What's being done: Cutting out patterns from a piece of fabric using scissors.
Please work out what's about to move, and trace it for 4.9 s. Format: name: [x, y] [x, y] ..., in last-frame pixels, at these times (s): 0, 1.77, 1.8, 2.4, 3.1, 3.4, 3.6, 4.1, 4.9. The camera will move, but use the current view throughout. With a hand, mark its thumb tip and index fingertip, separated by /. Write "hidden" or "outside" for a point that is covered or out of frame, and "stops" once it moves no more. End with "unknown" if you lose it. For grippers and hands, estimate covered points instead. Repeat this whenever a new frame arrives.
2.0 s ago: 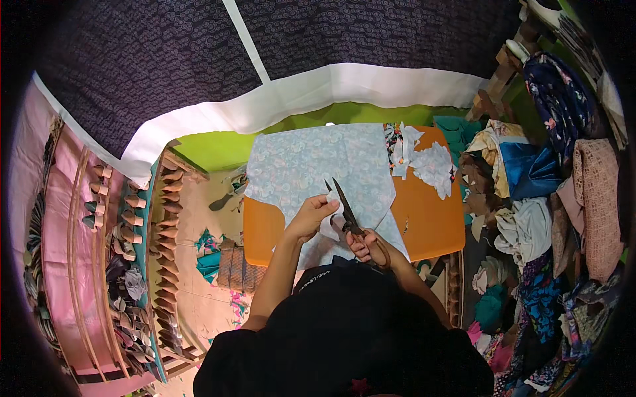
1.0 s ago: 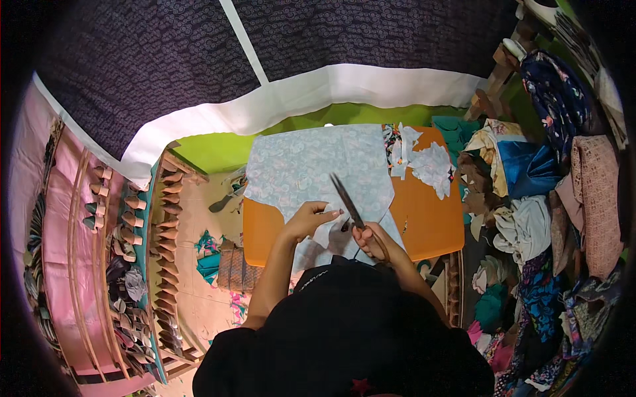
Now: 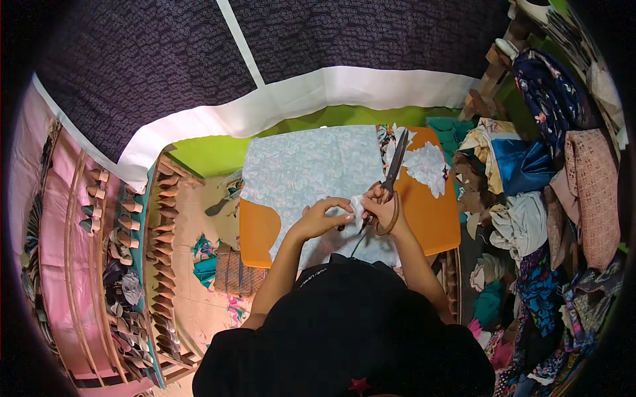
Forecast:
large metal scissors: [389, 183] [387, 184] [387, 185] [355, 215] stops
small pale fabric piece: [356, 209] [341, 196] [340, 195] [322, 187] [321, 187] [320, 187] [319, 186] [316, 186] [313, 186]
left hand: [349, 220]/[349, 211] [345, 198]/[346, 198] [344, 197]/[345, 196] [336, 194]/[333, 193] [336, 194]/[333, 194] [335, 194]/[333, 194] [334, 191]/[333, 191] [332, 193]/[330, 193] [332, 200]/[330, 195]
right hand: [364, 200]/[377, 196] [359, 199]/[370, 201] [361, 200]/[370, 204] [363, 224]/[353, 233] [349, 230]/[350, 229] [349, 229]/[352, 230] [353, 230]/[352, 231] [354, 230]/[359, 234] [358, 226]/[362, 239]

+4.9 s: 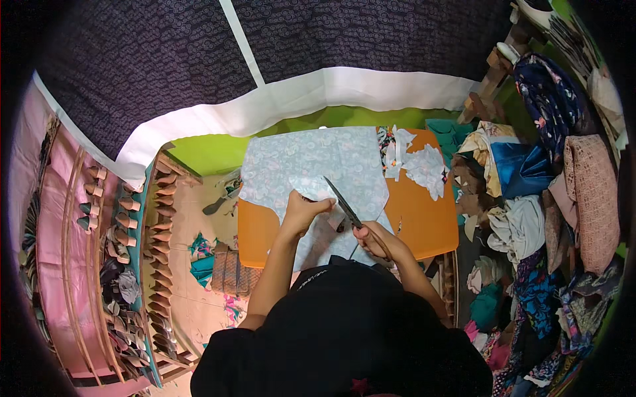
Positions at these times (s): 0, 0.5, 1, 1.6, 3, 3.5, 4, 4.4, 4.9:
small pale fabric piece: [313, 188] [313, 186] [316, 188] [318, 193] [325, 195] [325, 194] [325, 197] [325, 199] [332, 194]
left hand: [332, 202]/[329, 197] [334, 205]/[328, 182] [335, 210]/[331, 186] [333, 218]/[334, 190] [330, 206]/[326, 190] [330, 206]/[325, 192] [328, 207]/[323, 190] [327, 202]/[321, 192] [334, 201]/[330, 196]

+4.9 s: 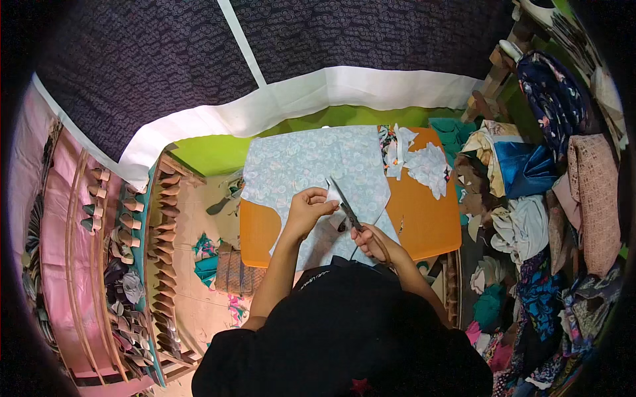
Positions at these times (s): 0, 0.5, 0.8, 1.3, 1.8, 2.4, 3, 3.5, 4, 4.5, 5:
left hand: [335, 202]/[331, 197] [341, 208]/[339, 202] [340, 208]/[339, 206] [342, 208]/[334, 204] [343, 206]/[339, 196] [340, 204]/[336, 199] [340, 208]/[336, 202] [342, 210]/[338, 205] [330, 198]/[325, 195] [332, 199]/[319, 188] [331, 198]/[316, 187]

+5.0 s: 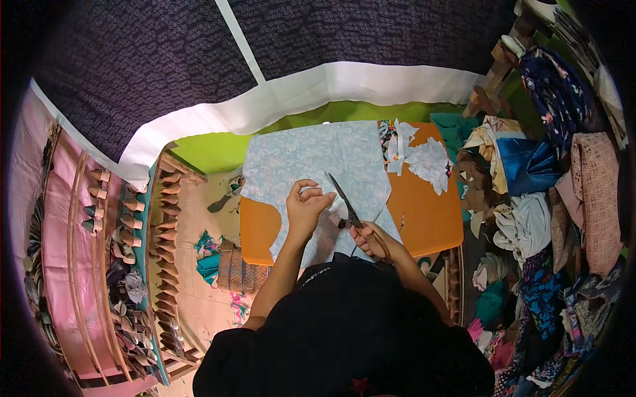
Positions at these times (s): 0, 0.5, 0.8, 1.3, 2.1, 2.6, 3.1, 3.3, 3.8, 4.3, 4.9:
large metal scissors: [353, 215] [353, 215] [353, 215] [355, 216] [348, 224] [339, 224] [339, 225] [338, 228] [331, 233] [321, 239] [312, 238]
small pale fabric piece: [334, 199] [334, 199] [334, 199] [335, 200] [320, 202] [318, 212] [320, 212] [321, 214] [316, 213] [306, 217] [298, 216]
right hand: [356, 228]/[353, 237] [370, 225]/[352, 236] [363, 227]/[354, 236] [362, 228]/[351, 236] [359, 237]/[358, 241] [357, 234]/[341, 248] [346, 237]/[339, 247] [348, 243]/[339, 248] [341, 251]/[332, 256] [324, 261]/[320, 255] [323, 258]/[313, 257]

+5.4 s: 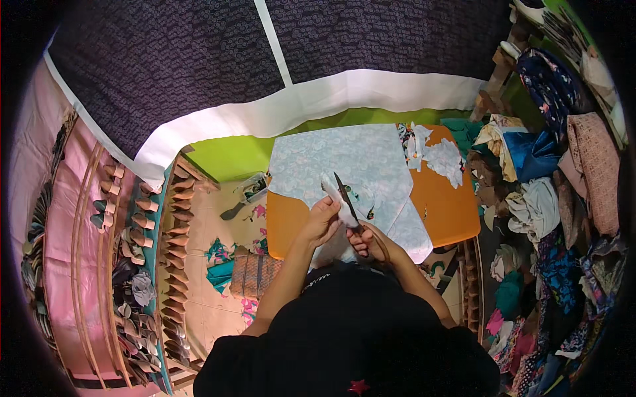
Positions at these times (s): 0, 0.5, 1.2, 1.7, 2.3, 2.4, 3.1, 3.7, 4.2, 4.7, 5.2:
large metal scissors: [355, 216] [350, 216] [349, 207] [344, 212] [354, 219] [355, 219] [401, 200] [420, 197] [414, 203] stops
small pale fabric piece: [337, 200] [331, 197] [332, 193] [331, 202] [339, 204] [340, 204] [387, 186] [403, 186] [396, 188] stops
left hand: [336, 200]/[345, 196] [329, 196]/[334, 191] [333, 195]/[336, 191] [330, 201]/[333, 196] [336, 201]/[335, 200] [336, 199]/[335, 199] [390, 187]/[386, 187] [406, 187]/[401, 185] [397, 188]/[391, 185] [395, 192]/[388, 189] [400, 194]/[394, 191]
right hand: [369, 230]/[350, 236] [361, 226]/[349, 233] [372, 217]/[343, 227] [352, 223]/[342, 235] [358, 224]/[352, 234] [359, 226]/[354, 234] [423, 211]/[396, 220] [433, 209]/[416, 218] [435, 215]/[407, 224] [429, 216]/[405, 226] [424, 216]/[406, 222]

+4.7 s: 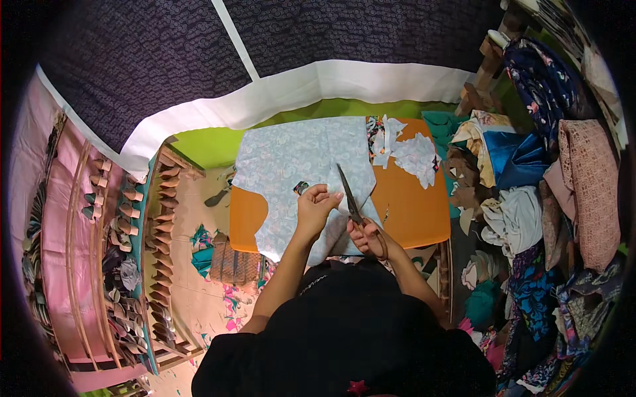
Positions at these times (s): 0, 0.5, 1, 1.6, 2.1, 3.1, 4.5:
left hand: [339, 196]/[333, 192] [344, 198]/[339, 195] [337, 191]/[334, 194] [335, 191]/[334, 192] [338, 196]/[338, 197] [332, 189]/[326, 195] [325, 186]/[323, 188]
right hand: [369, 226]/[351, 231] [364, 224]/[351, 226] [357, 218]/[350, 224] [367, 230]/[347, 227] [352, 225]/[345, 227] [364, 233]/[344, 229] [348, 231]/[346, 229]

